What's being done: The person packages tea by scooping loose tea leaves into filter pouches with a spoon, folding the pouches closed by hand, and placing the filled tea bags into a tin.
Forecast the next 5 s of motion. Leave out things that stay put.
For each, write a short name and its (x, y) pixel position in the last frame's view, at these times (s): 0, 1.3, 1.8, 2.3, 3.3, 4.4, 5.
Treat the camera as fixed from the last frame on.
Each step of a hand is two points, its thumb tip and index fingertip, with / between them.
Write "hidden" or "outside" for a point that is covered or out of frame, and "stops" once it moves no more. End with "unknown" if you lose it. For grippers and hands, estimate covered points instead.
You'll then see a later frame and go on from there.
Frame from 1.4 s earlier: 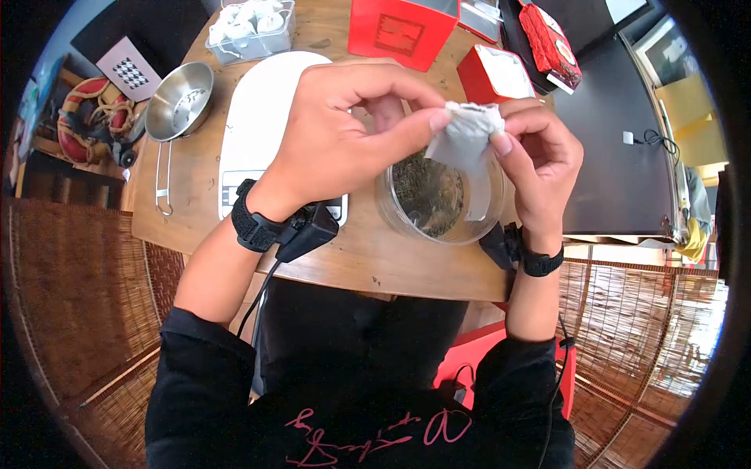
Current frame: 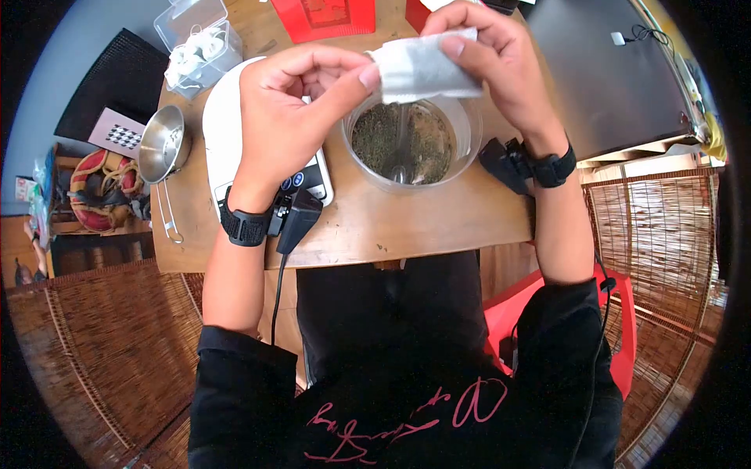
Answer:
white drawstring tea pouch: (427, 67) (440, 102) (419, 120) (406, 89) outside (459, 9) (456, 3)
left hand: (369, 74)/(370, 61) (382, 86)/(378, 77) (397, 120)/(396, 97) (387, 105)/(382, 89) (392, 102)/(387, 71) (385, 96)/(387, 72) (387, 96)/(386, 79)
right hand: (438, 34)/(424, 41) (429, 66)/(444, 80) (416, 92)/(421, 90) (433, 78)/(438, 75) outside (485, 13)/(494, 17) outside/(486, 0)

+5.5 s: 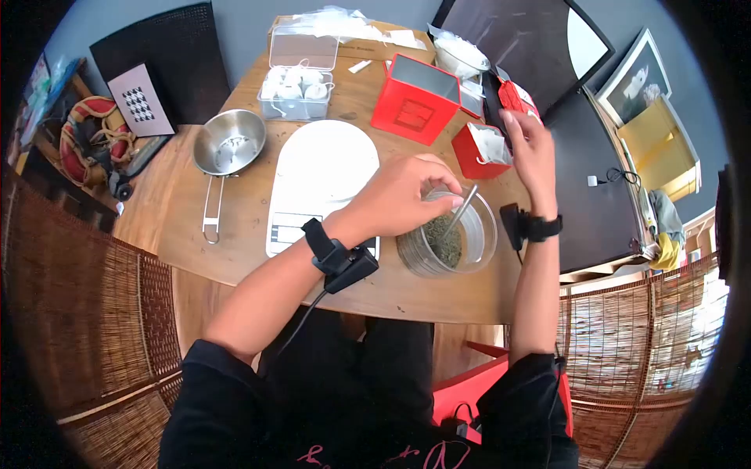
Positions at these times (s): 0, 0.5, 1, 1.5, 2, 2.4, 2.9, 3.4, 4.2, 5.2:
white drawstring tea pouch: hidden hidden hidden (457, 80) (457, 146) (474, 181) (468, 195) (457, 197) (470, 199) (463, 178)
left hand: (455, 204)/(454, 193) (453, 202)/(453, 192) (454, 203)/(452, 194) (458, 179)/(451, 148) (447, 153)/(447, 137) (457, 191)/(456, 174) (459, 175)/(457, 171) (460, 178)/(455, 173) (465, 178)/(460, 168) (468, 202)/(460, 172)
right hand: (504, 119)/(502, 118) (415, 82)/(423, 89) (410, 104)/(420, 101) (457, 68)/(450, 74) (481, 167)/(483, 137) (489, 181)/(488, 170) (481, 194)/(485, 185) (474, 203)/(480, 192) (484, 196)/(491, 188) (493, 186)/(496, 180)

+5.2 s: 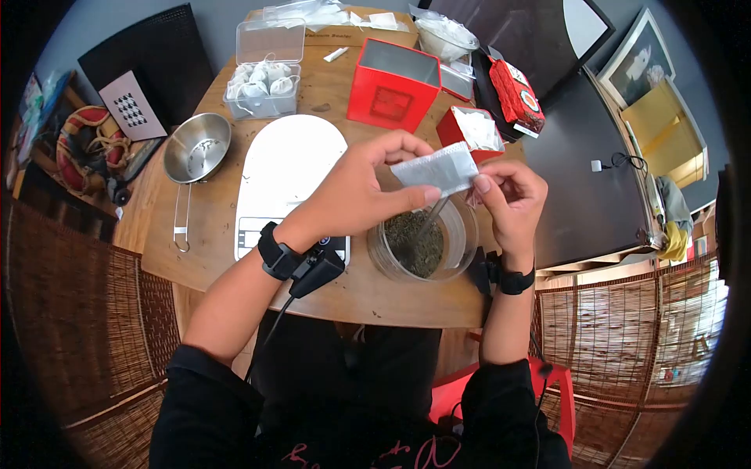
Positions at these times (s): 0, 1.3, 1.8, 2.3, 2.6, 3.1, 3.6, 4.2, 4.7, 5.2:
white drawstring tea pouch: (435, 171) (419, 170) (430, 178) (429, 182) (434, 176) (442, 171) (446, 181) (440, 176) (442, 181) (453, 170)
left hand: (439, 200)/(433, 164) (424, 181)/(421, 149) (426, 190)/(427, 153) (427, 185)/(426, 161) (421, 168)/(422, 155) (421, 160)/(419, 154) (410, 198)/(397, 193) (406, 178)/(408, 169) (419, 189)/(416, 182) (412, 184)/(416, 177)
right hand: (473, 179)/(477, 172) (453, 172)/(470, 195) (445, 189)/(448, 173) (446, 188)/(450, 180) (452, 184)/(455, 178) (457, 179)/(460, 175) (462, 180)/(462, 175) (460, 179)/(460, 173) (459, 180)/(460, 174) (478, 163)/(473, 156)

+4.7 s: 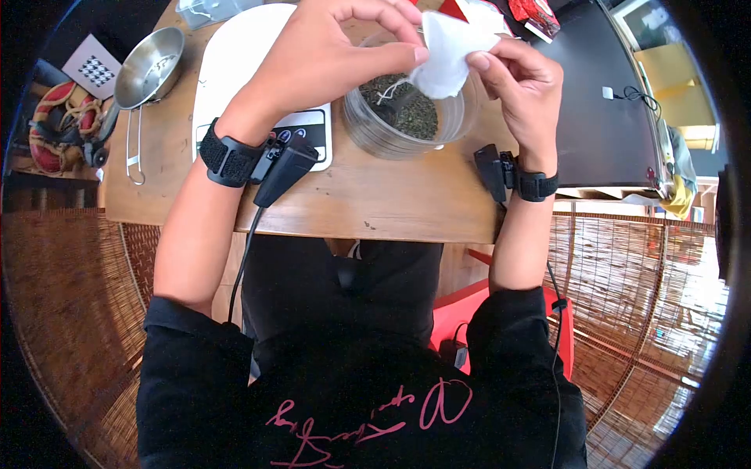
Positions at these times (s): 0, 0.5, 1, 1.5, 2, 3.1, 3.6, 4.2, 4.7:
white drawstring tea pouch: (448, 54) (460, 42) (449, 48) (444, 40) (443, 26) (449, 21) (464, 22) (491, 14) (477, 13)
left hand: (419, 58)/(413, 51) (408, 54)/(412, 48) (408, 45)/(420, 23) (414, 36)/(412, 26) (409, 16)/(414, 6) (409, 28)/(400, 7) (407, 20)/outside (423, 62)/(418, 25) (419, 56)/(418, 23)
right hand: (470, 56)/(470, 51) (493, 39)/(486, 32) (476, 49)/(471, 56) (468, 56)/(454, 45) (465, 53)/(458, 38) (471, 55)/(474, 36) (485, 41)/(486, 27) (515, 26)/(509, 16) (488, 24)/(487, 16)

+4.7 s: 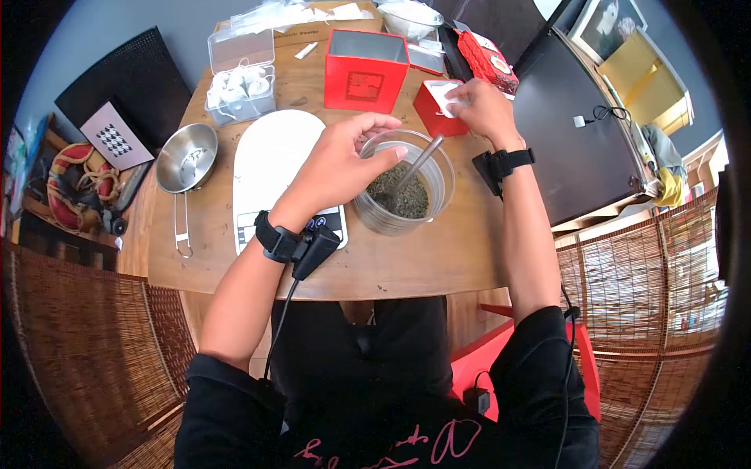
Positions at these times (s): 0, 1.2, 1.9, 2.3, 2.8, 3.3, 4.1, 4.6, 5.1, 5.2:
white drawstring tea pouch: hidden hidden hidden hidden hidden hidden (349, 45) (392, 98) (405, 135) (407, 137)
left hand: (401, 153)/(398, 124) (402, 155)/(396, 132) (401, 154)/(395, 133) (402, 153)/(395, 133) (402, 153)/(395, 133) (402, 154)/(395, 135) (402, 151)/(397, 133) (396, 124)/(378, 83) (412, 150)/(409, 117) (411, 147)/(406, 116)

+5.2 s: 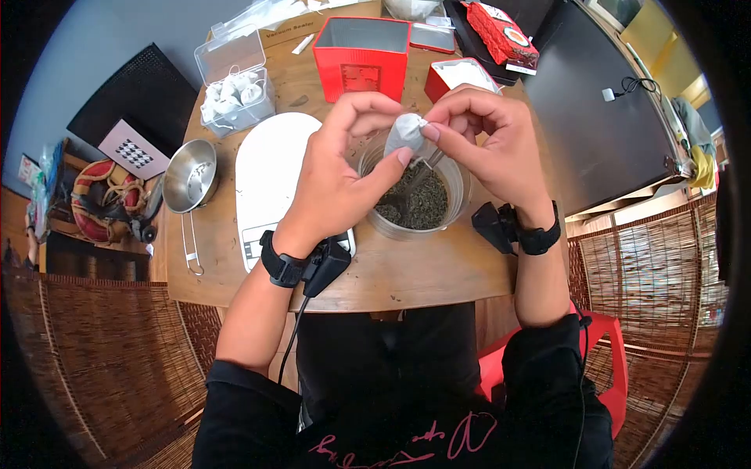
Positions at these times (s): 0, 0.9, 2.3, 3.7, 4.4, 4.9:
white drawstring tea pouch: (405, 137) (404, 152) (428, 174) (423, 185) (416, 144) (404, 144)
left hand: (409, 150)/(400, 113) (399, 142)/(400, 134) (393, 162)/(400, 146) (395, 178)/(406, 167) (414, 179)/(407, 130) (406, 158)/(398, 124)
right hand: (427, 133)/(427, 122) (426, 146)/(425, 131) (439, 159)/(440, 147) (436, 176)/(441, 161) (450, 140)/(455, 133) (442, 123)/(448, 113)

